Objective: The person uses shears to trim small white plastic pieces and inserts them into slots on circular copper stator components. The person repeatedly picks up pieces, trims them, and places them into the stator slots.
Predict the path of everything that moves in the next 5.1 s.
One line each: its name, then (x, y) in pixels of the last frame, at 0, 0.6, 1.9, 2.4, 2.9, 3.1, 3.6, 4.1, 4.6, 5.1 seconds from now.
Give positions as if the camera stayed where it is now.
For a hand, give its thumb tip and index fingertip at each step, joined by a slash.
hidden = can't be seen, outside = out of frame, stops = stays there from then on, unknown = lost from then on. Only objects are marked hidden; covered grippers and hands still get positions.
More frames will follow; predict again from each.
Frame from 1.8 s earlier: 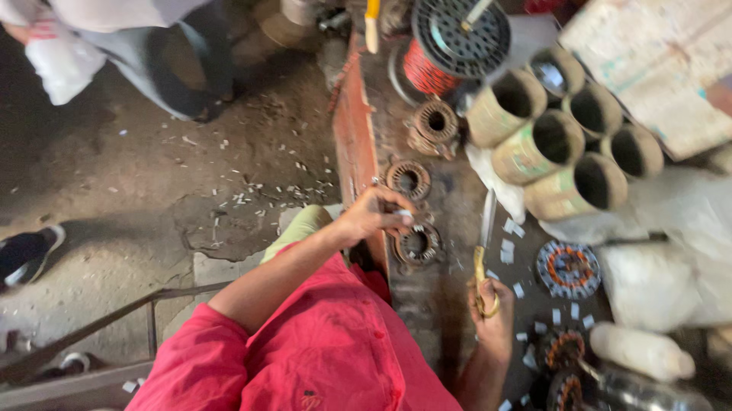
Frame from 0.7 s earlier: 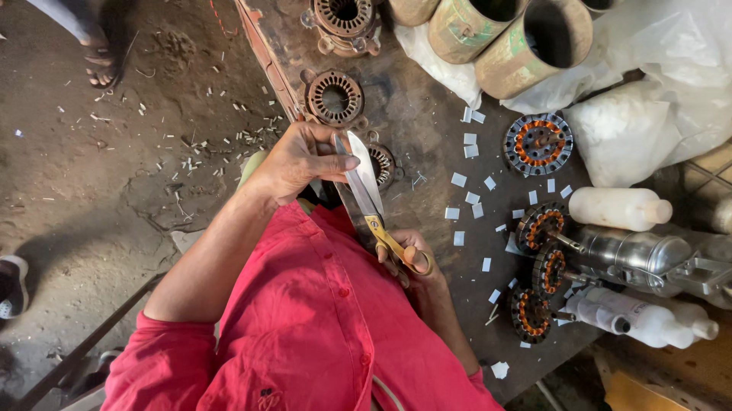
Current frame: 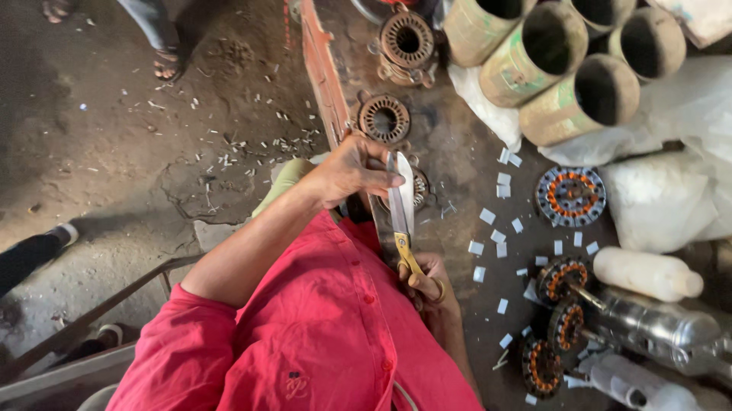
large shears with brass handles: (401, 235) (430, 228) (401, 239) (403, 238) (403, 239) (425, 225) (459, 212) stops
small white plastic piece: (392, 170) (388, 157) (390, 176) (392, 174) (397, 178) (394, 178) (435, 232) (471, 234) (480, 245) (479, 250)
left hand: (400, 181)/(401, 176) (397, 164)/(390, 148) (394, 186)/(396, 179) (398, 185)/(401, 178) (399, 188)/(400, 181) (396, 177)/(399, 175) (434, 233)/(437, 231) (450, 229)/(453, 210) (458, 241)/(464, 219) (458, 247)/(465, 219)
right hand: (414, 278)/(405, 277) (441, 269)/(425, 271) (447, 280)/(404, 278) (438, 274)/(407, 278) (410, 279)/(408, 281) (424, 264)/(423, 268) (441, 235)/(439, 210) (468, 240)/(486, 224) (477, 249)/(488, 242) (476, 256)/(487, 250)

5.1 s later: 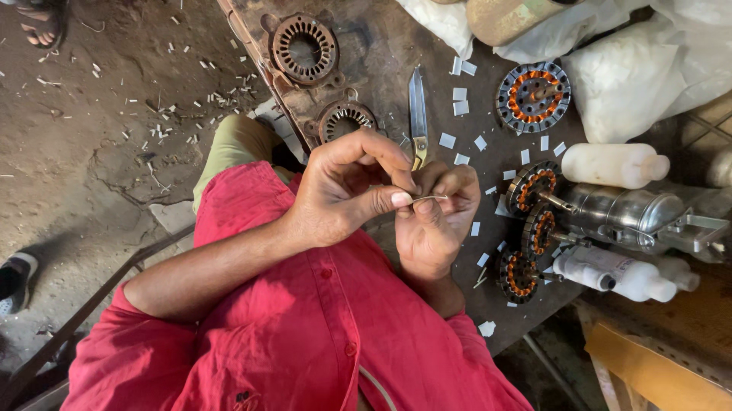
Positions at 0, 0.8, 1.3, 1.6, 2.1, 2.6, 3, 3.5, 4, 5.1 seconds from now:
small white plastic piece: (428, 198) (424, 200) (418, 197) (417, 193) (382, 196) (399, 169) (374, 173) (368, 169) (365, 166) hidden
rusty stator with white slot inserts: (347, 127) (347, 127) (347, 127) (347, 127) (347, 127) (346, 128) (352, 140) (363, 149) stops
left hand: (402, 200)/(402, 166) (396, 207)/(402, 156) (390, 200)/(401, 158) (384, 198)/(400, 162) (366, 187)/(395, 162) (344, 127)/(325, 80) (358, 138)/(344, 123) (368, 146)/(356, 133) (365, 143)/(356, 129) (366, 146)/(351, 125)
right hand: (425, 204)/(440, 192) (420, 205)/(436, 195) (418, 202)/(429, 196) (419, 199)/(429, 193) (391, 196)/(406, 181) (399, 179)/(404, 167) (375, 183)/(382, 176) (369, 175)/(372, 176) (367, 171)/(371, 174) (362, 177)/(374, 159)

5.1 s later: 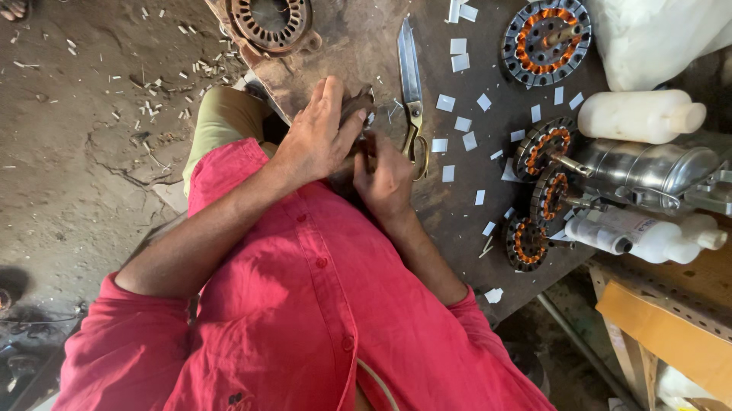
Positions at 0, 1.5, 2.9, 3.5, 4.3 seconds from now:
large shears with brass handles: (414, 106) (414, 106) (414, 106) (414, 106) (375, 174)
small white plastic piece: hidden (384, 132) (365, 146) (335, 127) (326, 90)
rusty stator with white slot inserts: (355, 119) (359, 101) (332, 77) (321, 78) (321, 78)
left hand: (360, 118)/(342, 94) (354, 93)/(348, 73) (315, 72)/(308, 30) (340, 121)/(346, 106) (319, 72)/(335, 69)
right hand: (360, 152)/(371, 131) (385, 146)/(390, 131) (374, 145)/(371, 141) (385, 145)/(394, 117) (432, 218)/(386, 212)

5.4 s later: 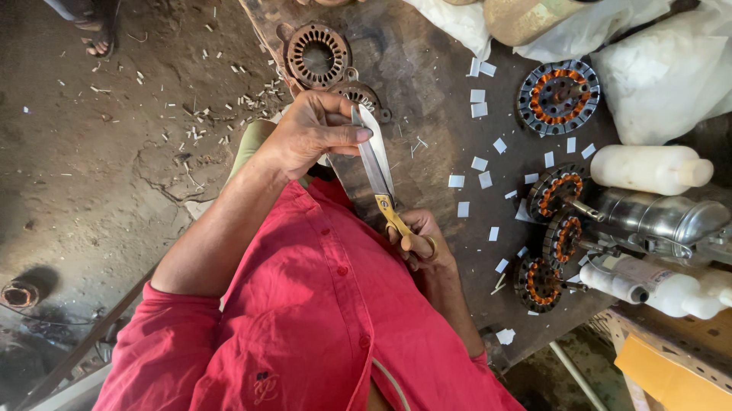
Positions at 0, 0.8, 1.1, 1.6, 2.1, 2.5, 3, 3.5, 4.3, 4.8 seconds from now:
large shears with brass handles: (383, 200) (403, 205) (396, 204) (393, 208) (389, 207) (388, 208) (431, 156) stops
small white plastic piece: (356, 119) (354, 101) (364, 116) (366, 131) (365, 135) (371, 137) (391, 196) (407, 180) (371, 157) (371, 156)
rusty stator with white slot inserts: (356, 107) (356, 107) (356, 107) (356, 107) (356, 107) (356, 107) (356, 107) (352, 112) (370, 137) (376, 138)
left hand: (362, 133)/(360, 122) (355, 101)/(360, 90) (359, 113)/(371, 103) (368, 140)/(372, 128) (372, 148)/(374, 138) (371, 146)/(370, 137) (387, 193)/(394, 193) (342, 110)/(320, 82) (362, 128)/(361, 110) (369, 139)/(372, 126)
right hand: (406, 238)/(395, 241) (449, 240)/(407, 241) (445, 237)/(401, 240) (440, 242)/(401, 246) (430, 242)/(399, 246) (401, 246)/(397, 247) (412, 203)/(416, 185) (412, 185)/(416, 177) (370, 168)/(379, 162) (374, 160)/(380, 162)

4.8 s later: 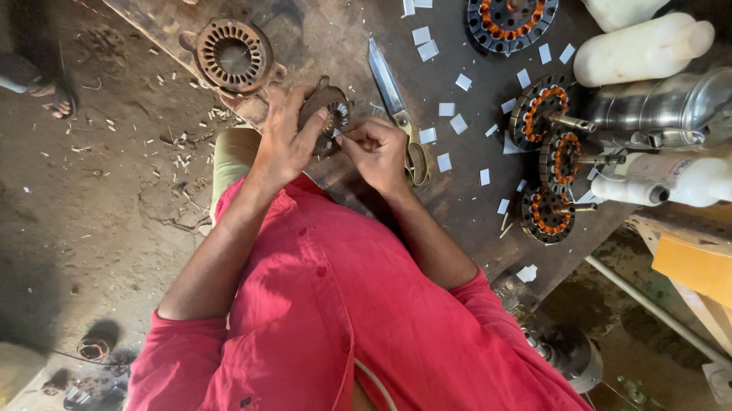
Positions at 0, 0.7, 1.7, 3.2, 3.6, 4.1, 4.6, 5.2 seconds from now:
large shears with brass handles: (400, 115) (400, 115) (400, 115) (400, 115) (400, 115) (401, 114) (356, 133) (352, 172)
small white plastic piece: (336, 135) (337, 141) (334, 144) (374, 126) (354, 135) (277, 102) (226, 96) (243, 121)
left hand: (323, 120)/(322, 105) (326, 117)/(314, 90) (325, 118)/(315, 90) (309, 117)/(283, 77) (349, 134)/(339, 101) (274, 106)/(280, 88) (206, 92)/(216, 74) (235, 121)/(241, 107)
right hand: (341, 138)/(347, 139) (343, 144)/(349, 145) (340, 145)/(351, 125) (379, 133)/(378, 120) (365, 140)/(359, 115) (408, 154)/(417, 137) (371, 164)/(359, 180) (416, 198)/(380, 209)

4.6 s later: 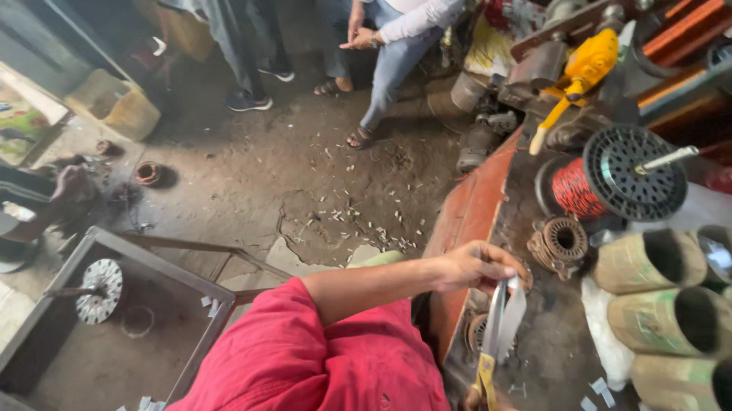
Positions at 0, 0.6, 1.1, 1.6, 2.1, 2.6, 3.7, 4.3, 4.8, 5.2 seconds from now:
large shears with brass handles: (486, 360) (487, 375) (492, 370) (489, 371) (527, 391) (489, 380) (488, 379) (557, 399) stops
small white plastic piece: (511, 280) (517, 299) (519, 303) (518, 305) (512, 282) (523, 297) (516, 319) (514, 385) (526, 371) (522, 370)
left hand: (511, 269)/(521, 272) (517, 296)/(522, 295) (521, 313)/(523, 312) (518, 317)/(521, 318) (516, 288)/(512, 282) (520, 293)/(525, 293) (515, 325)/(517, 322) (512, 382)/(510, 384) (521, 369)/(524, 362) (519, 369)/(527, 357)
right hand: (482, 385)/(449, 377) outside outside/(469, 409) outside outside outside outside (518, 410)/(521, 401) (526, 382)/(539, 379) (521, 379)/(529, 380)

